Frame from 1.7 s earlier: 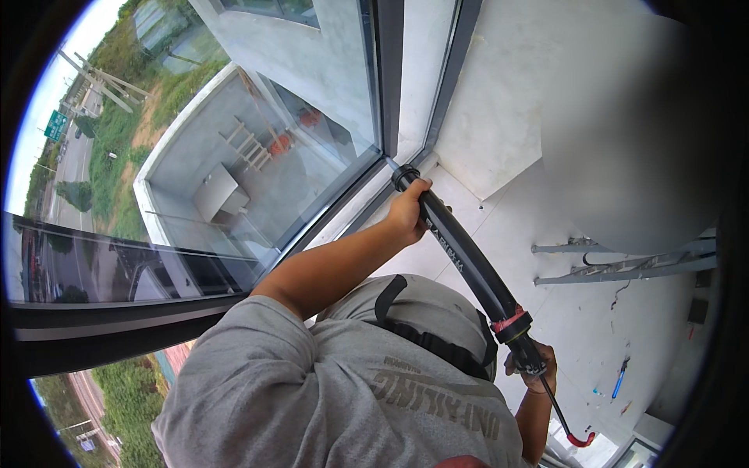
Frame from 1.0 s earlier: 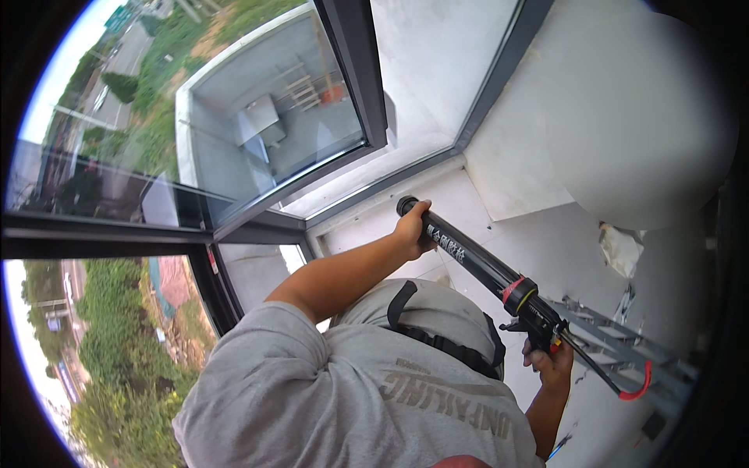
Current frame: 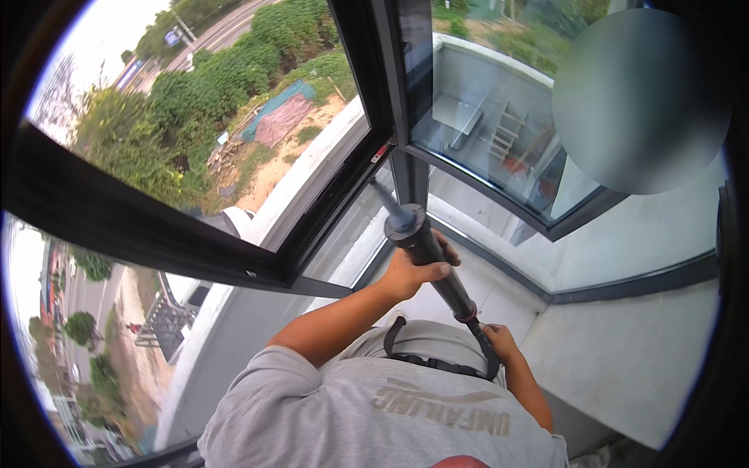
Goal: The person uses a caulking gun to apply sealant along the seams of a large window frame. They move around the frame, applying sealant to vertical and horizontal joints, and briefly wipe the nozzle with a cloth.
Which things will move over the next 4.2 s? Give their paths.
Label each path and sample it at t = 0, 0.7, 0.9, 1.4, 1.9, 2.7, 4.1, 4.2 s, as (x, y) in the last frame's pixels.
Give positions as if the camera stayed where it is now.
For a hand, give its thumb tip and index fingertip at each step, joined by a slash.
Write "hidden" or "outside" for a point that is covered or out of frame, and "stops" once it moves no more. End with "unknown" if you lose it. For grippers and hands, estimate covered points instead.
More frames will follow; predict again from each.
black caulking gun: (442, 276) (397, 357) (380, 370) (333, 402) (306, 421) (318, 420) outside outside
dark-framed glass window sash: (515, 99) (547, 60) (548, 57) (495, 162) (187, 135) (169, 84) (211, 348) (211, 348)
left hand: (443, 272)/(438, 241) (393, 356)/(375, 337) (379, 371)/(360, 355) (334, 397)/(320, 389) (306, 418)/(290, 414) (312, 414)/(284, 414) outside outside

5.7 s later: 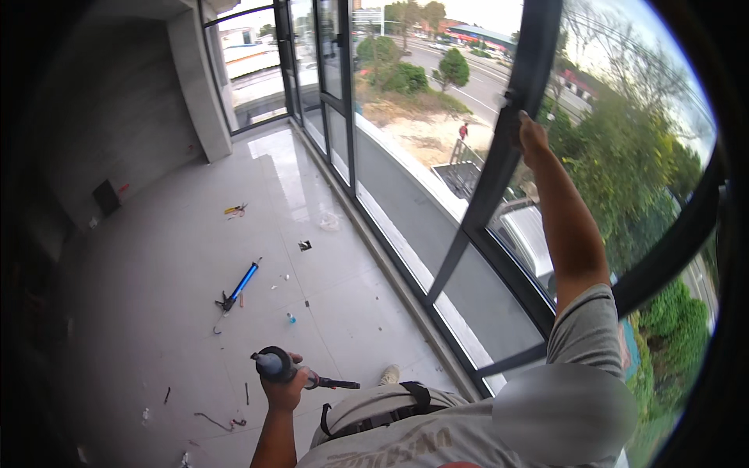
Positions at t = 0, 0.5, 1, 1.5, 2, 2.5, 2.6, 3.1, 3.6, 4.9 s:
black caulking gun: (298, 374) (278, 309) (278, 247) (316, 247) (368, 302) (421, 335) (425, 326) (458, 329) (435, 358) (499, 389)
dark-framed glass window sash: (597, 193) (582, 163) (583, 168) (559, 263) (638, 366) (655, 401) (659, 396) (672, 382) (684, 353) hidden
left hand: (303, 371)/(287, 357) (283, 304)/(270, 293) (288, 248)/(285, 235) (325, 250)/(325, 242) (382, 309)/(389, 294) (425, 339)/(435, 326) (432, 330)/(443, 313) (457, 333)/(471, 318) (443, 353)/(453, 333) (515, 390)/(534, 364)
right hand: (519, 112)/(510, 120) (526, 107)/(515, 123) (539, 105)/(559, 126) (604, 317)/(627, 291) unknown

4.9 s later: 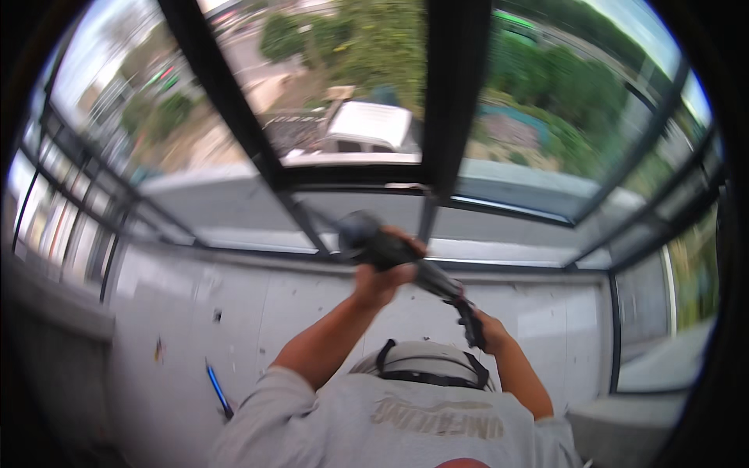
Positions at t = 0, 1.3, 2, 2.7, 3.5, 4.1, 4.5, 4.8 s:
black caulking gun: (415, 269) (556, 253) (617, 150) hidden hidden hidden hidden hidden
left hand: (406, 271)/(398, 235) (561, 255)/(557, 222) (613, 107)/(600, 90) unknown
right hand: (475, 306)/(460, 319) (573, 318)/(562, 324) (629, 276)/(613, 253) unknown

